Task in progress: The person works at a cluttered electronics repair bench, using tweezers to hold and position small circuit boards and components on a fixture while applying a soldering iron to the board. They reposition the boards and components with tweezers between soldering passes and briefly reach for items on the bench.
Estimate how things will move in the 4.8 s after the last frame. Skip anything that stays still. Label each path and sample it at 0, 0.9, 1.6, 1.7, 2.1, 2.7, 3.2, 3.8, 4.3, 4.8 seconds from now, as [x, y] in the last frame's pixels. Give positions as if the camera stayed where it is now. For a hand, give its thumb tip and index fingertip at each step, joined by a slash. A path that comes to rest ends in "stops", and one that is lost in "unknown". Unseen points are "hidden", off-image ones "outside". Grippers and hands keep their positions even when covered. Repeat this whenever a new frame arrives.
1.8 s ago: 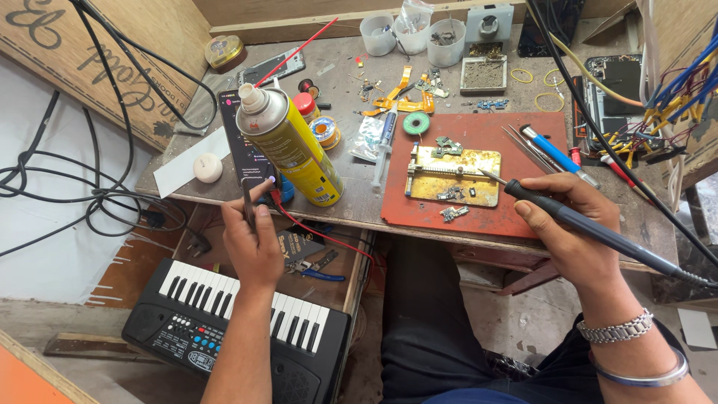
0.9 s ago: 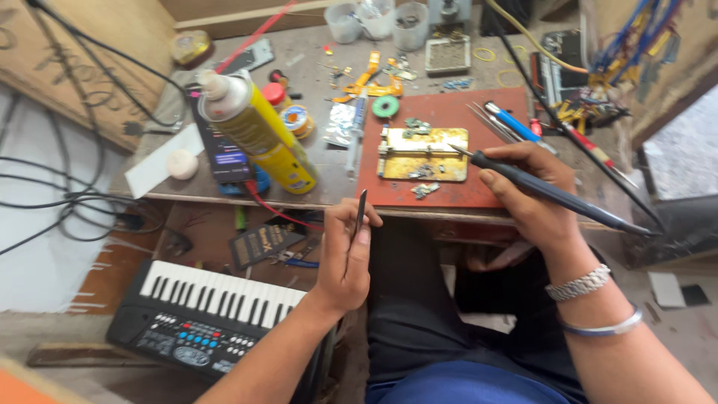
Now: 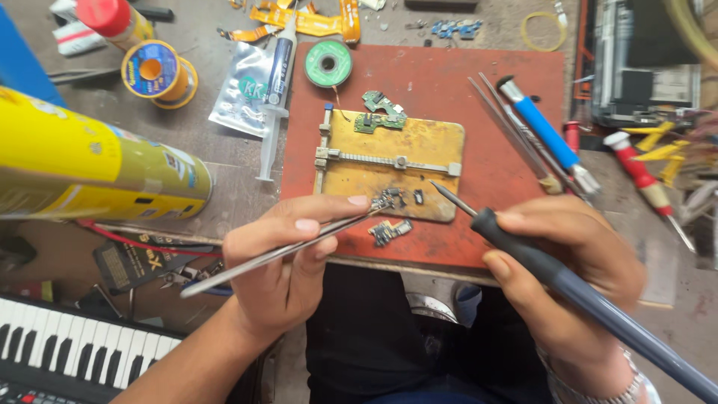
metal tweezers: [283, 251] [338, 254] [339, 255] [341, 257] [342, 258] [339, 255] stops
soldering iron with dark blue handle: [572, 288] [518, 297] [506, 303] [504, 303] [501, 303] stops
left hand: [328, 240]/[303, 222] [356, 276]/[315, 243] [356, 281]/[317, 244] [359, 283]/[318, 248] [359, 286]/[320, 250] [358, 281]/[319, 240] [354, 281]/[316, 240] [356, 279]/[318, 242] stops
right hand: [494, 253]/[513, 223] [470, 291]/[485, 248] [459, 302]/[469, 256] [458, 302]/[466, 257] [455, 303]/[462, 258] [452, 301]/[458, 257] stops

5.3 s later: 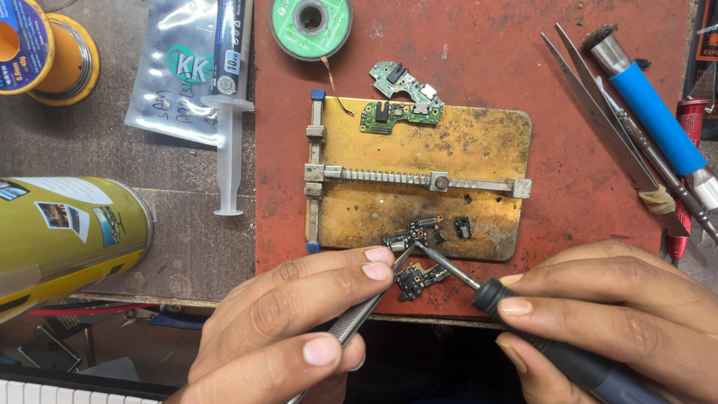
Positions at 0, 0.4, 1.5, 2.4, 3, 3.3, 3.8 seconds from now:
left hand: [376, 341]/[318, 331] [376, 342]/[324, 331] [381, 332]/[323, 327] [382, 334]/[330, 332] [383, 337]/[328, 332] [368, 343]/[310, 326] [366, 327]/[312, 320]

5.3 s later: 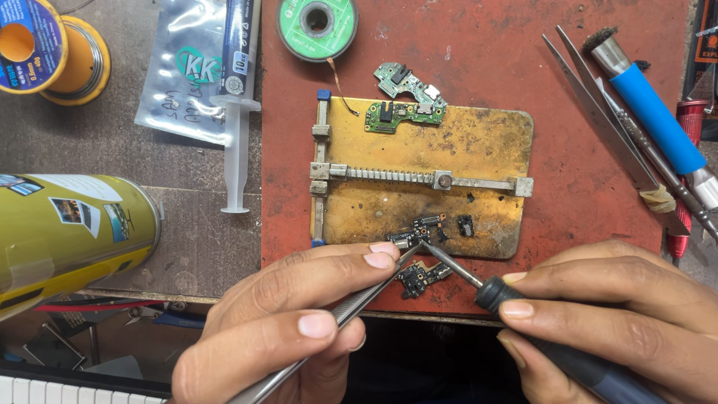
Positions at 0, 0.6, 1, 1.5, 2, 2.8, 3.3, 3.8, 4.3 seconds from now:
metal tweezers: [334, 320] [337, 321] [334, 323] [328, 324] [323, 324] [316, 324] [325, 330] stops
left hand: [355, 308]/[306, 303] [362, 315]/[309, 311] [355, 312]/[298, 310] [344, 312]/[288, 305] [341, 313]/[285, 301] [328, 317]/[276, 313] [342, 322]/[284, 318] stops

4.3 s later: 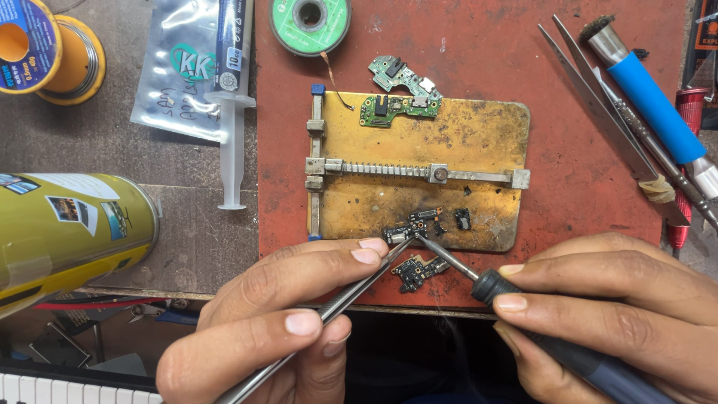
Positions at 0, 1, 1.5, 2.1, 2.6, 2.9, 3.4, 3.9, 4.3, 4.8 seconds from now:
left hand: [338, 311]/[280, 305] [338, 306]/[282, 303] [342, 312]/[290, 308] [349, 315]/[293, 315] [348, 314]/[296, 313] [343, 312]/[290, 311] [346, 311]/[289, 307] [342, 311]/[290, 305] stops

